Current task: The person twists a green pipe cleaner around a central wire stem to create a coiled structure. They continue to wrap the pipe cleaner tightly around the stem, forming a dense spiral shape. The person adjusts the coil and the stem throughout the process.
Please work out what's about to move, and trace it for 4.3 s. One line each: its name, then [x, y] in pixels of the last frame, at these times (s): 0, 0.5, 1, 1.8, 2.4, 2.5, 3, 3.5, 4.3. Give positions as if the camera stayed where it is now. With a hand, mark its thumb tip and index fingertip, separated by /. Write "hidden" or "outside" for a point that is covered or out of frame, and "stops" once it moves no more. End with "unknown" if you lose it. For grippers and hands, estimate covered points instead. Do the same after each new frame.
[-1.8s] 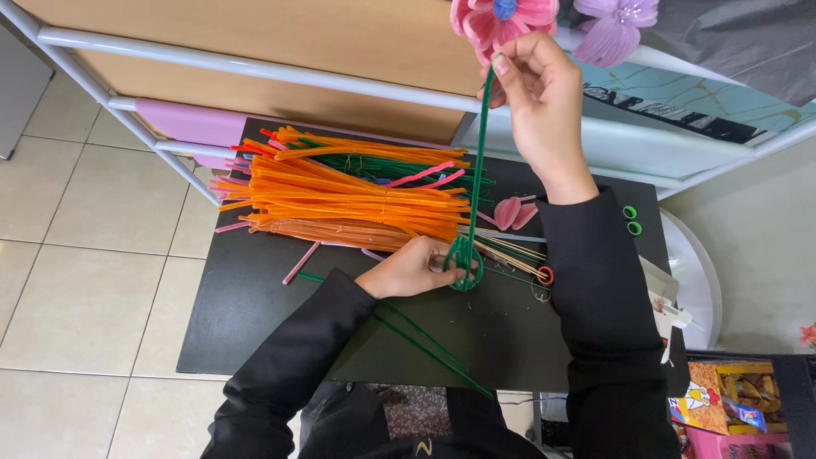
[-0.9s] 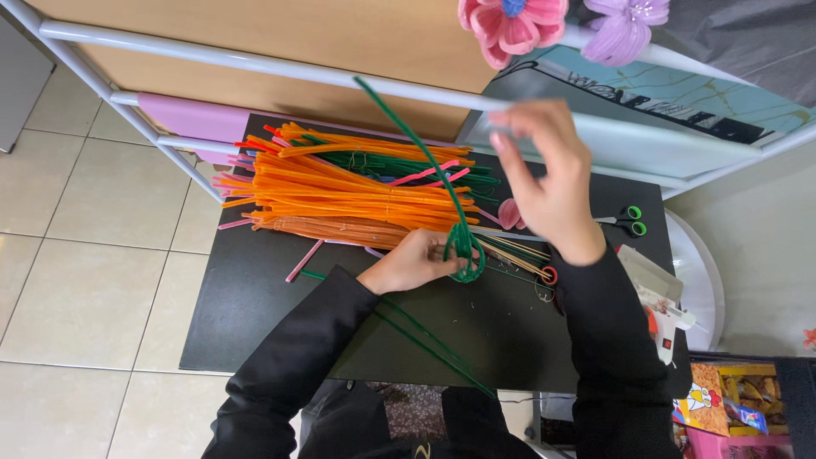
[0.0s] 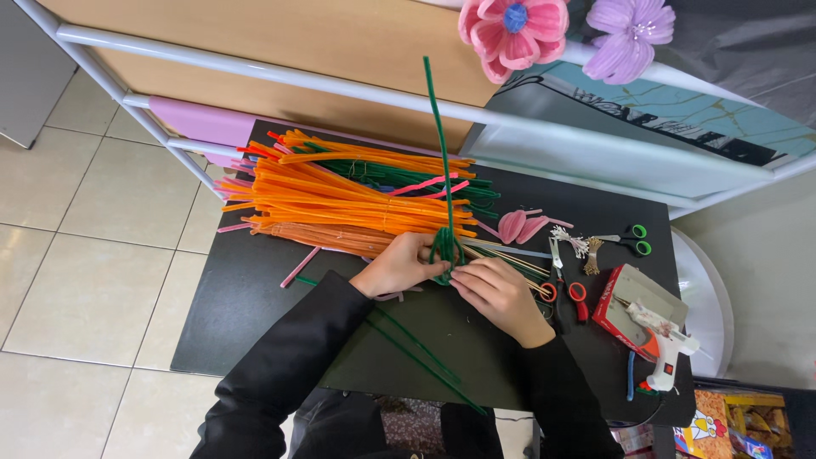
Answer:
green pipe cleaner coil with stem: [446, 250] [449, 252] [450, 248] [446, 240] [449, 243] [449, 243] [448, 242] [456, 237] [455, 244]
left hand: [449, 265]/[452, 261] [453, 267]/[454, 266] [463, 252]/[462, 250] [459, 247]/[454, 241] [465, 245]/[463, 238] [466, 247]/[464, 239] [466, 247]/[465, 243] [468, 255]/[466, 245] [466, 259]/[462, 253]
right hand: [453, 281]/[453, 278] [457, 270]/[458, 271] [463, 264]/[463, 265] [462, 263]/[462, 263] [469, 259]/[468, 259] [469, 257]/[470, 258] [471, 257]/[475, 250] [468, 258]/[470, 255] [469, 259]/[466, 262]

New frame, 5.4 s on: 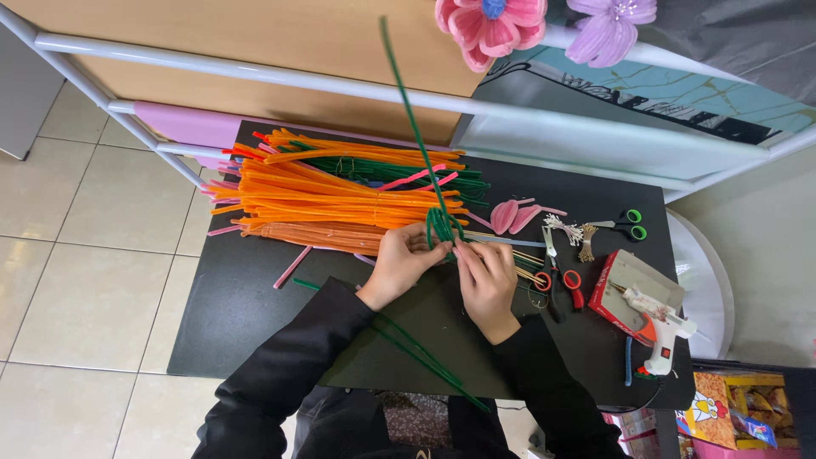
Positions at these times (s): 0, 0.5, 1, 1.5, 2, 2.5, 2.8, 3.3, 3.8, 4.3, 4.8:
green pipe cleaner coil with stem: [444, 229] [447, 235] [445, 235] [446, 235] [448, 233] [454, 229] [456, 230] [457, 255] stops
left hand: [455, 245]/[450, 237] [457, 251]/[454, 243] [450, 250]/[447, 249] [456, 253]/[456, 251] [456, 251]/[457, 247] [458, 249]/[459, 241] [460, 248]/[461, 239] [453, 271]/[455, 263] stops
right hand: [459, 248]/[458, 244] [456, 252]/[454, 247] [453, 254]/[453, 260] [455, 258]/[455, 268] [455, 258]/[456, 261] [457, 251]/[461, 259] [453, 255]/[458, 254] [477, 249]/[478, 242] [485, 241]/[488, 234] [477, 246]/[480, 241] [481, 243]/[485, 236]

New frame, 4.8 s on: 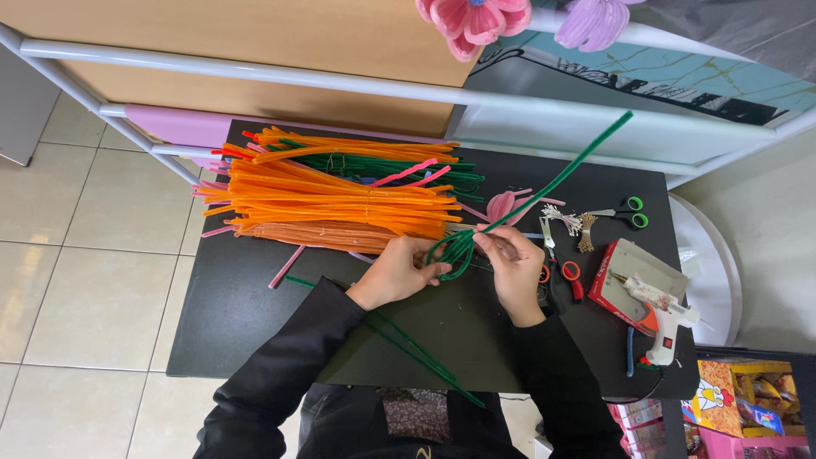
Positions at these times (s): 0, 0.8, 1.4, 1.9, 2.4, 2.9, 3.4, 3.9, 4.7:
green pipe cleaner coil with stem: [455, 252] [440, 272] [447, 284] [460, 320] [454, 328] [456, 309] [441, 287] [438, 294] [438, 303]
left hand: [447, 268]/[448, 261] [452, 259]/[451, 248] [461, 282]/[462, 253] [475, 321]/[477, 289] [474, 323]/[475, 292] [470, 303]/[475, 289] [453, 266]/[452, 259] [450, 267]/[447, 258] [454, 281]/[451, 266]
right hand: [475, 236]/[478, 229] [459, 242]/[450, 232] [470, 259]/[465, 250] [484, 285]/[481, 298] [488, 297]/[482, 299] [485, 301]/[475, 298] [461, 300]/[457, 294] [457, 300]/[453, 295] [452, 302]/[447, 300]

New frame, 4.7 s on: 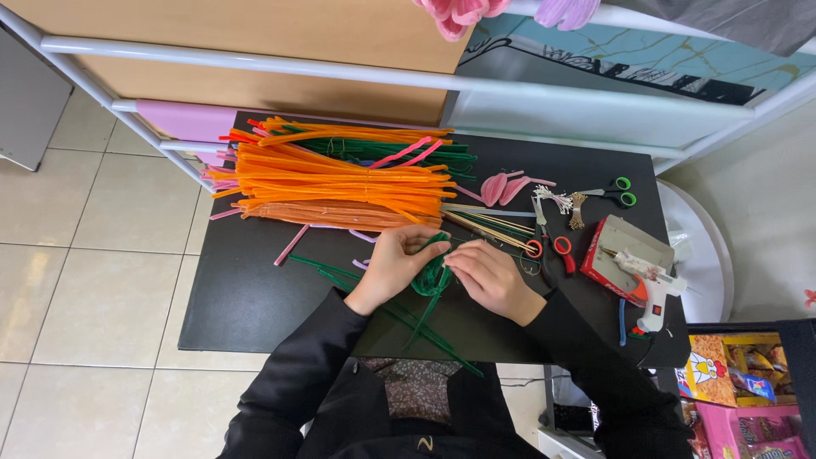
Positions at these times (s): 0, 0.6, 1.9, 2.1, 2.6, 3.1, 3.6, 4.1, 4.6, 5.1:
green pipe cleaner coil with stem: [433, 266] [443, 271] [456, 277] [453, 272] [447, 235] [445, 226] [434, 225] [431, 224] [442, 235] [444, 237]
left hand: [448, 246]/[445, 235] [455, 258]/[455, 243] [466, 269]/[474, 267] [468, 266]/[470, 254] [454, 222]/[452, 212] [453, 213]/[448, 204] [445, 194]/[444, 188] [432, 190]/[429, 185] [450, 201]/[446, 196] [451, 202]/[449, 198]
right hand: [446, 264]/[442, 262] [460, 233]/[463, 234] [488, 188]/[488, 192] [479, 194]/[496, 182] [461, 217]/[454, 217] [449, 237]/[445, 241] [431, 262]/[428, 266] [466, 240]/[468, 234] [452, 260]/[453, 251] [473, 265]/[472, 239]

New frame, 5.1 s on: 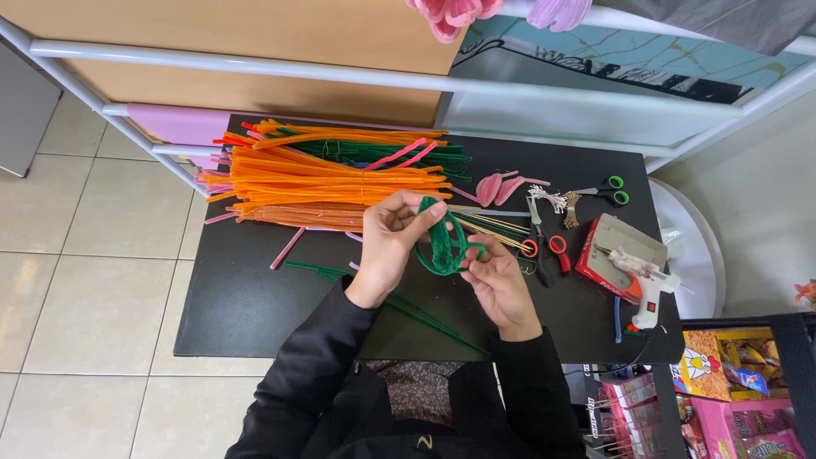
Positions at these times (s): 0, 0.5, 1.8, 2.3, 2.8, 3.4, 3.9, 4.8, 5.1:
green pipe cleaner coil with stem: [441, 238] [442, 238] [434, 236] [448, 244] [442, 251] [447, 249] [448, 251] [452, 259] [452, 262]
left hand: [448, 204]/[445, 200] [452, 211]/[447, 203] [436, 209]/[437, 203] [459, 222]/[453, 209] [456, 230]/[451, 215] [461, 252]/[460, 234] [460, 255]/[464, 253] [470, 277]/[460, 280] [472, 277]/[462, 280]
right hand: [469, 266]/[468, 240] [453, 275]/[480, 230] [455, 357]/[452, 354] [433, 279]/[436, 273] [459, 273]/[440, 270] [457, 276]/[450, 279] [460, 258]/[462, 251] [459, 254]/[461, 249] [462, 248]/[464, 245]

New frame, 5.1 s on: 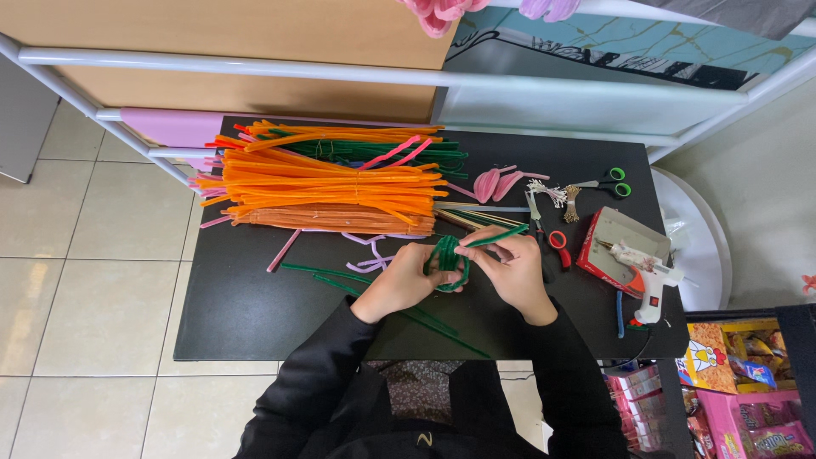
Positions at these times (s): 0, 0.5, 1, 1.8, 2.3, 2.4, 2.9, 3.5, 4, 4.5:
left hand: [468, 278]/[459, 281] [463, 279]/[446, 284] [466, 267]/[454, 262] [463, 267]/[457, 266] [451, 244]/[460, 245] [454, 242]/[460, 233] [459, 270]/[456, 244] [457, 264]/[463, 250] [448, 254]/[445, 211] [462, 265]/[459, 228]
right hand: [458, 249]/[460, 245] [471, 240]/[473, 238] [467, 237]/[468, 236] [466, 237]/[469, 233] [466, 238]/[468, 235] [463, 240]/[466, 236] [474, 234]/[477, 231] [482, 234]/[485, 234] [491, 229]/[494, 228] [494, 225]/[497, 223]

